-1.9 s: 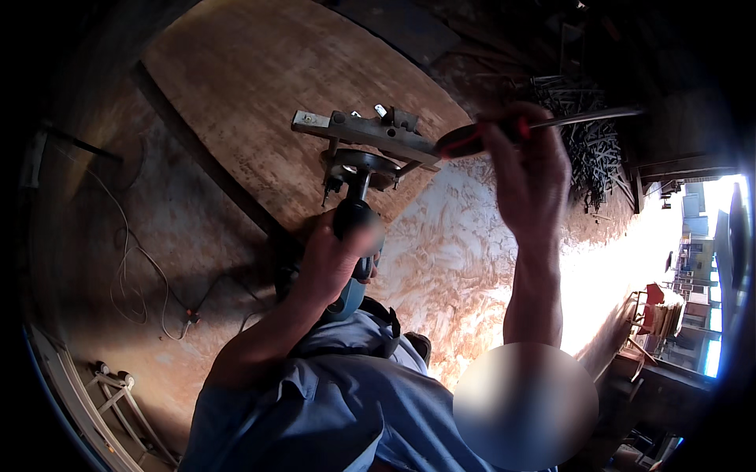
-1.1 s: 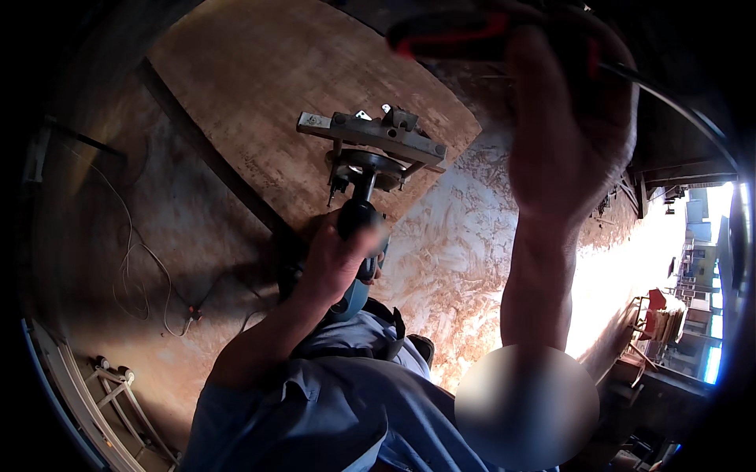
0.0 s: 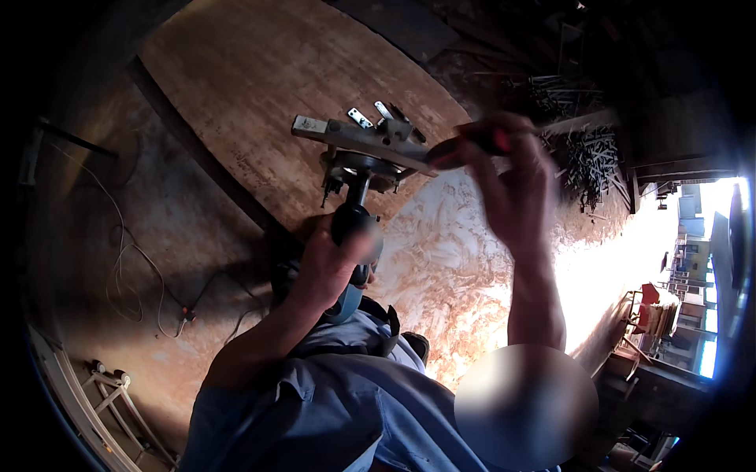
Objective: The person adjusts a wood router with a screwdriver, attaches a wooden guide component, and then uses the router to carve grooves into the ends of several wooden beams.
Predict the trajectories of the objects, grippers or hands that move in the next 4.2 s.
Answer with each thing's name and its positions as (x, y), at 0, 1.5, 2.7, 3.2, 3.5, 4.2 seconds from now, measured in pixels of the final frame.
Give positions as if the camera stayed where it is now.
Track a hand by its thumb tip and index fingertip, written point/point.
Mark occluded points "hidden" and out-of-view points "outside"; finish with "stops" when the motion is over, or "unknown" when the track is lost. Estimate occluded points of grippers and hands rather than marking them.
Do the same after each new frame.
blue and gray plunge router with guide fence: (353, 212) (350, 214) (348, 218) (313, 234) (288, 239) (277, 245)
red and black screwdriver: (501, 140) (586, 155) (554, 174) (429, 253) (354, 269) (351, 265)
left hand: (376, 233)/(366, 225) (368, 240)/(363, 228) (361, 242)/(353, 237) (261, 247)/(260, 237) (223, 227)/(226, 229) (204, 226)/(214, 233)
right hand: (501, 138)/(514, 116) (573, 146)/(596, 119) (540, 167)/(552, 148) (413, 243)/(414, 243) (342, 263)/(333, 262) (336, 260)/(337, 255)

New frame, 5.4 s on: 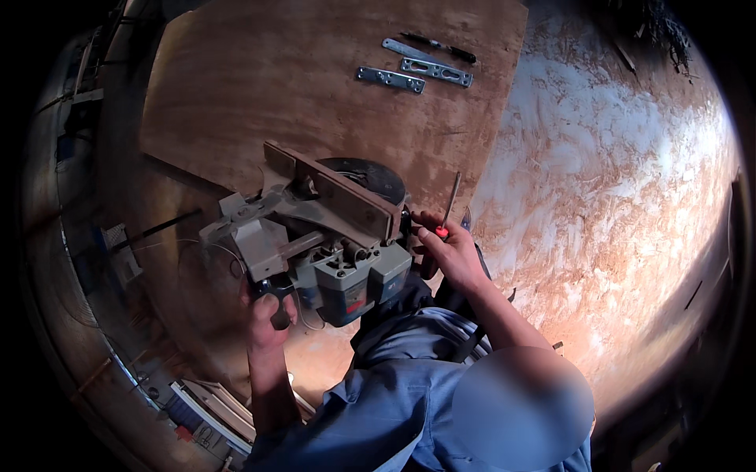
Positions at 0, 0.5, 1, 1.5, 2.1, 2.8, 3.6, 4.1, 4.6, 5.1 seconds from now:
blue and gray plunge router with guide fence: (339, 251) (366, 245) (362, 259) (362, 254) (371, 255) (367, 261) (336, 236) (327, 239) (326, 240) (321, 234)
red and black screwdriver: (442, 231) (628, 57) (52, 336) (133, 322) (205, 325) hidden (447, 244) (428, 245) (439, 238) (452, 219)
left hand: (269, 297)/(270, 269) (341, 301)/(328, 259) (377, 304)/(372, 265) (389, 300)/(379, 264) (392, 300)/(384, 264) (380, 310)/(372, 264) (266, 263)/(266, 243) (260, 254)/(262, 226) (258, 248)/(262, 228) (258, 246)/(264, 228)
right hand: (421, 231)/(421, 217) (637, 31)/outside unknown

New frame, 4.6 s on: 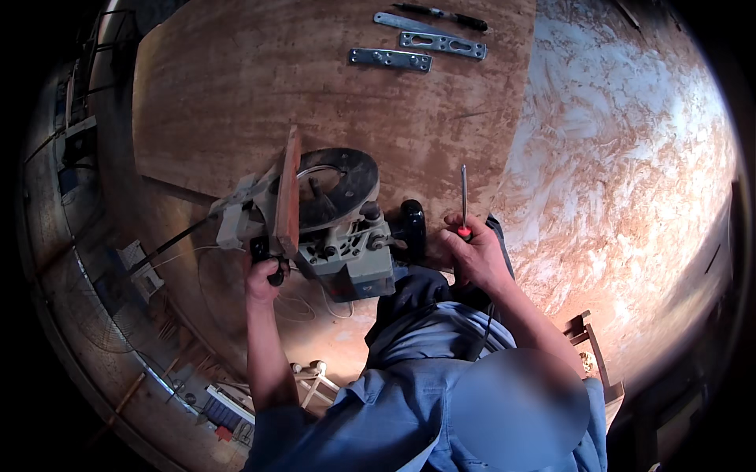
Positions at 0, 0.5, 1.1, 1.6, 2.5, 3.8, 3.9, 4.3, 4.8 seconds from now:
blue and gray plunge router with guide fence: (341, 242) (336, 236) (338, 237) (344, 236) (392, 287) (387, 292) (396, 288) (394, 288) (380, 290)
red and black screwdriver: (464, 231) (477, 210) (478, 205) (504, 206) hidden (588, 427) (610, 378) (251, 167) hidden
left hand: (271, 262)/(272, 239) (270, 259)/(274, 237) (273, 257)/(275, 234) (269, 261)/(272, 247) (398, 323)/(380, 277) (407, 333)/(393, 287) (416, 329)/(399, 285) (412, 329)/(395, 279) (394, 331)/(380, 278)
right hand: (441, 235)/(444, 227) (467, 205)/(464, 218) (467, 201)/(465, 206) (499, 205)/(492, 202) unknown

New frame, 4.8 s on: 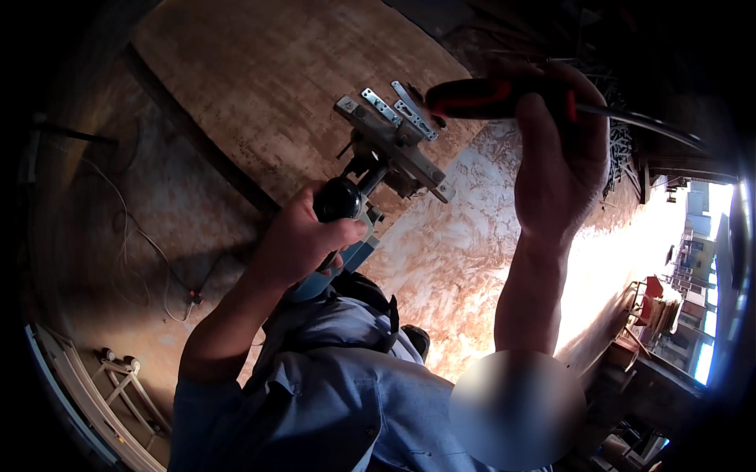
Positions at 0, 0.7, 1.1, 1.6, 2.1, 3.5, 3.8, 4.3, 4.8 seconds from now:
blue and gray plunge router with guide fence: (356, 201) (313, 194) (285, 202) (277, 201) (265, 204) (266, 208) (258, 209) (261, 213) (278, 203)
red and black screwdriver: (558, 104) (466, 236) (435, 249) (421, 232) (424, 226) (414, 157) (415, 157) (414, 156) (405, 155)
left hand: (362, 223)/(346, 203) (255, 175)/(254, 165) (214, 175)/(223, 165) (206, 173)/(220, 167) (201, 169)/(214, 183) (197, 169)/(212, 188) (193, 171)/(206, 192) (203, 176)/(214, 179) (226, 167)/(229, 170)
right hand: (526, 101)/(550, 60) (447, 237)/(449, 228) (409, 259)/(409, 251) (395, 253)/(396, 245) (391, 246)/(392, 241) (389, 190)/(390, 168) (392, 191)/(399, 170) (395, 202)/(404, 193) (334, 223)/(334, 218)

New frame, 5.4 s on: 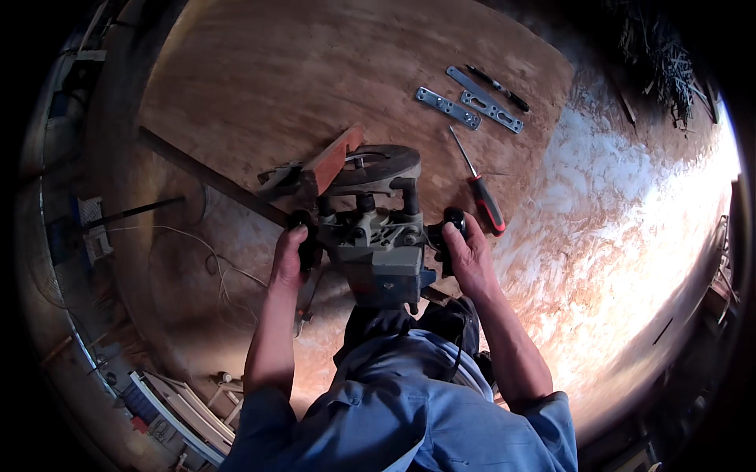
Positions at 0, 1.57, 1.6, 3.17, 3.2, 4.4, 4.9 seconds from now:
blue and gray plunge router with guide fence: (370, 229) (384, 232) (383, 232) (544, 428) stops
left hand: (304, 229)/(313, 223) (313, 213)/(320, 209) (315, 212)/(323, 206) (575, 418)/(575, 410) (575, 418)/(574, 410) (567, 420)/(568, 413) (566, 421)/(567, 414)
right hand: (444, 224)/(444, 218) (450, 234)/(452, 233) (453, 240)/(454, 239) (513, 447)/(511, 437) (513, 445)/(511, 436) (508, 439)/(504, 434) (507, 441)/(503, 436)

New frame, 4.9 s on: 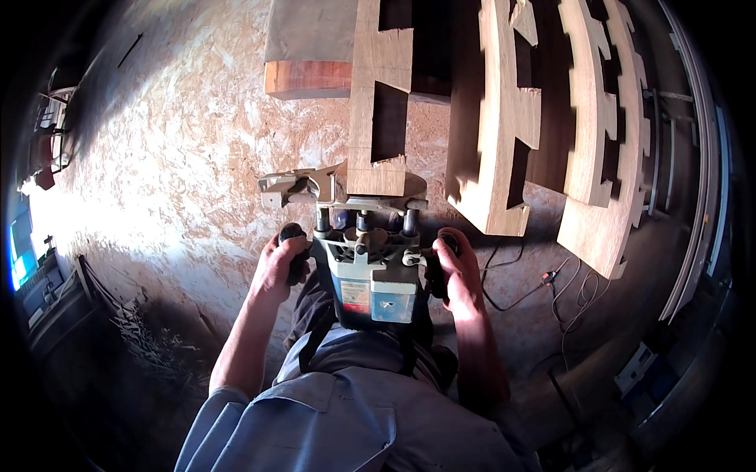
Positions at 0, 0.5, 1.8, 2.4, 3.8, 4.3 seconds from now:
blue and gray plunge router with guide fence: (366, 251) (368, 251) (368, 252) (366, 252) (382, 252) (389, 252)
left hand: (300, 238)/(300, 243) (300, 239)/(302, 243) (302, 244)/(303, 248) (305, 244)/(305, 248) (316, 244)/(317, 247) (323, 240)/(324, 248)
right hand: (437, 241)/(440, 230) (440, 237)/(441, 230) (435, 240)/(438, 231) (436, 242)/(440, 231) (449, 239)/(449, 231) (456, 239)/(457, 232)

